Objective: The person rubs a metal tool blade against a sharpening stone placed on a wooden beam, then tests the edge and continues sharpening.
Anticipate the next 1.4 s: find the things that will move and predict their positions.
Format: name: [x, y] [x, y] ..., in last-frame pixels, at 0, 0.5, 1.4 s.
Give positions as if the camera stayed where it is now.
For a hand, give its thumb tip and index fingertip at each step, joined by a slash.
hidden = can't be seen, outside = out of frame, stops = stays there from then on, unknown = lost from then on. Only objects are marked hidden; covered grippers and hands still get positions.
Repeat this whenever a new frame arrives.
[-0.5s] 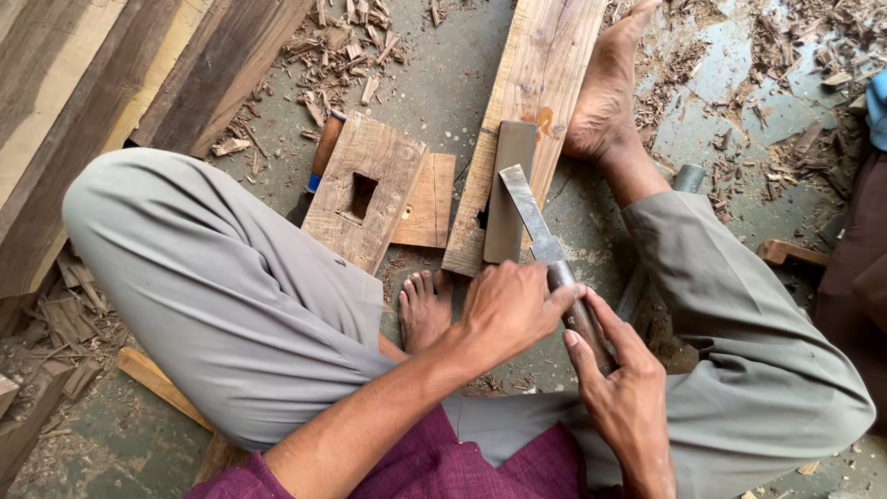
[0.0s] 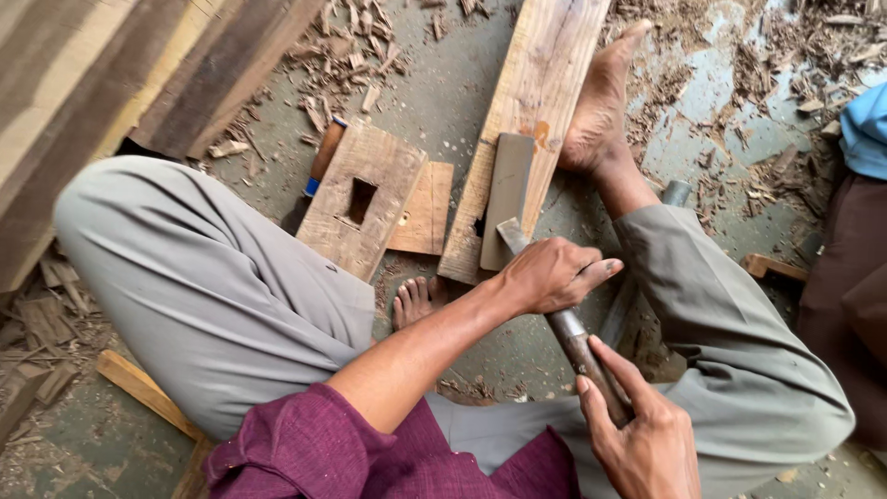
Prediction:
left hand: [616, 269]/[583, 280] [606, 240]/[573, 268] [609, 240]/[576, 269]
right hand: [582, 383]/[597, 341] [591, 378]/[596, 334] [587, 370]/[593, 323]

